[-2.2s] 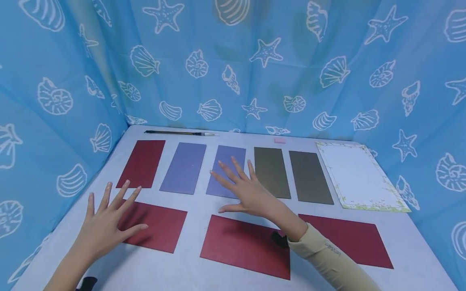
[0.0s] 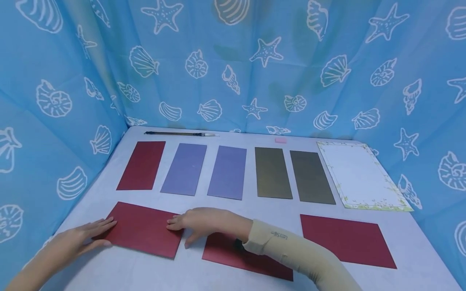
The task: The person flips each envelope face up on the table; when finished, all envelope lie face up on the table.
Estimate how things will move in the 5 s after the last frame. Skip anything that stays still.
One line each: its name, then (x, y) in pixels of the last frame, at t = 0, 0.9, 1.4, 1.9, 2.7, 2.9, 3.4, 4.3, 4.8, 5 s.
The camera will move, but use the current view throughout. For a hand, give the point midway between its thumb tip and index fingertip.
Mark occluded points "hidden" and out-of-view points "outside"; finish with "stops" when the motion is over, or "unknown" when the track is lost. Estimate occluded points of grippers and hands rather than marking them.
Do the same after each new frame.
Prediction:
dark red envelope: (144, 230) (138, 221) (144, 225) (148, 218) (150, 221) (151, 223) (152, 224) (150, 225) (153, 225) (153, 225)
left hand: (122, 232) (107, 219) (111, 216) (115, 208) (126, 206) (127, 206) (130, 224) (127, 237) (165, 221) (177, 221)
right hand: (182, 233) (182, 221) (182, 223) (184, 205) (188, 205) (189, 207) (194, 216) (195, 220) (210, 215) (221, 214)

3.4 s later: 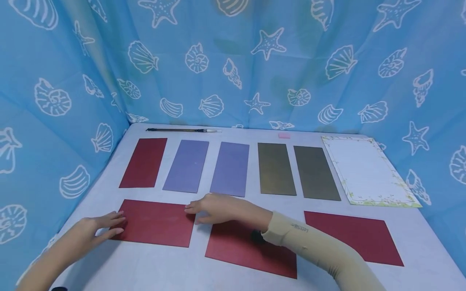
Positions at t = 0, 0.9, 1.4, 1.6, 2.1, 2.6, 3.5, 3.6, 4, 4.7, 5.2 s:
dark red envelope: (251, 248) (251, 248) (251, 248) (251, 248) (251, 248) (251, 248) (257, 246) (257, 245) (258, 240) (256, 231) (255, 227)
left hand: (132, 222) (130, 235) (167, 219) (179, 219) (203, 225) (222, 236) (223, 241) (223, 242) (223, 238) (218, 223) (221, 213)
right hand: (196, 214) (198, 217) (212, 213) (223, 212) (255, 217) (281, 228) (289, 241) (290, 241) (296, 246) (298, 233) (294, 220)

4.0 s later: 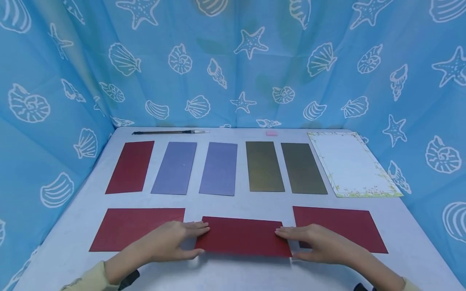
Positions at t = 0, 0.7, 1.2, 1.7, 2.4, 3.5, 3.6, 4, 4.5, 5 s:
dark red envelope: (243, 237) (242, 228) (241, 224) (240, 221) (239, 226) (236, 227) (236, 227) (240, 230) stops
left hand: (212, 237) (207, 223) (209, 212) (211, 205) (211, 209) (212, 231) (213, 230) (229, 228) (263, 233) (296, 235)
right hand: (284, 241) (285, 228) (281, 216) (278, 204) (271, 207) (272, 225) (273, 222) (289, 219) (316, 221) (338, 223)

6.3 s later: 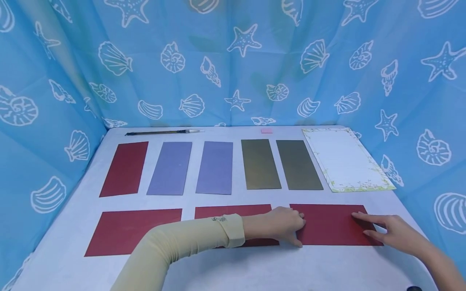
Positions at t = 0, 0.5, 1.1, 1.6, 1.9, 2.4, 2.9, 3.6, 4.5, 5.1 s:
dark red envelope: (336, 225) (339, 222) (340, 216) (342, 213) (340, 218) (334, 214) (331, 217) (331, 224) stops
left hand: (301, 234) (307, 227) (305, 215) (308, 209) (309, 208) (304, 200) (298, 201) (296, 205) (294, 222) (293, 208)
right hand: (355, 222) (375, 224) (380, 219) (385, 211) (383, 210) (367, 195) (357, 200) (352, 205) (347, 220) (345, 194)

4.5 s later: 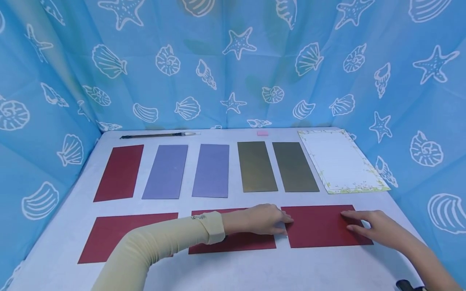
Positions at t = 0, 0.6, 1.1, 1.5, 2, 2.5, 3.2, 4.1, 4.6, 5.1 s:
dark olive envelope: (295, 167) (295, 167) (295, 167) (295, 167) (295, 166) (294, 167) (294, 166) (301, 157) (297, 157) (291, 153)
left hand: (290, 225) (289, 210) (293, 191) (298, 183) (295, 188) (293, 189) (291, 187) (298, 181) (295, 174) (292, 162)
right hand: (343, 221) (341, 196) (319, 167) (303, 152) (298, 149) (299, 151) (304, 147) (309, 133) (306, 132) (296, 130)

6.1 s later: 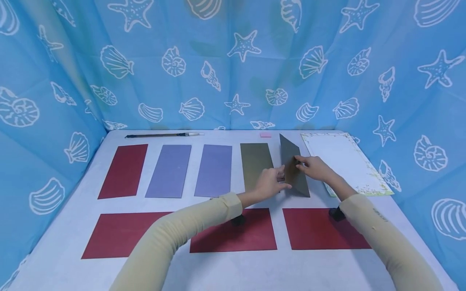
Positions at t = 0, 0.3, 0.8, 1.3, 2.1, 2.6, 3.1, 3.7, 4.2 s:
left hand: (289, 175) (292, 180) (289, 192) (294, 200) (295, 199) (276, 193) (258, 182) (258, 183) (251, 190)
right hand: (297, 160) (299, 162) (299, 164) (299, 167) (300, 171) (298, 163) (287, 153) (265, 151) (265, 154)

